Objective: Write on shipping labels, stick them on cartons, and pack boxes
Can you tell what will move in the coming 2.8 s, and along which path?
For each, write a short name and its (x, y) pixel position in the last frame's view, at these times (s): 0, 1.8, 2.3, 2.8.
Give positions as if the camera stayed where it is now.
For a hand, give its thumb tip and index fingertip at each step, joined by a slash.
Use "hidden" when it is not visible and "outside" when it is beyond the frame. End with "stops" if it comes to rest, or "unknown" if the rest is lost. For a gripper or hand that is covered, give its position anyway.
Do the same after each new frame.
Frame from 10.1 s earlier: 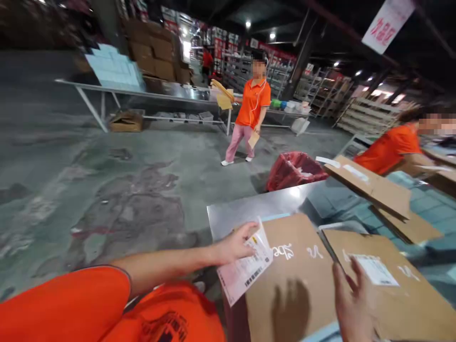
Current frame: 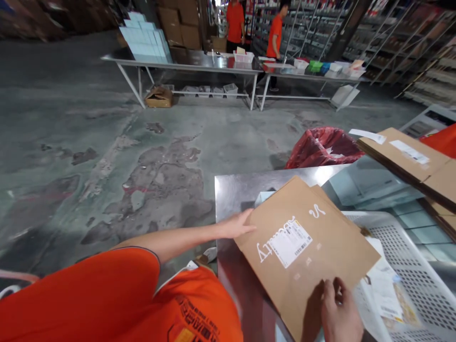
flattened brown cartons with white sticker: (305, 252) (293, 252) (289, 245) (285, 247)
left hand: (257, 229)/(258, 215) (245, 220)/(249, 215) (280, 197)/(276, 194) (368, 240)/(357, 221)

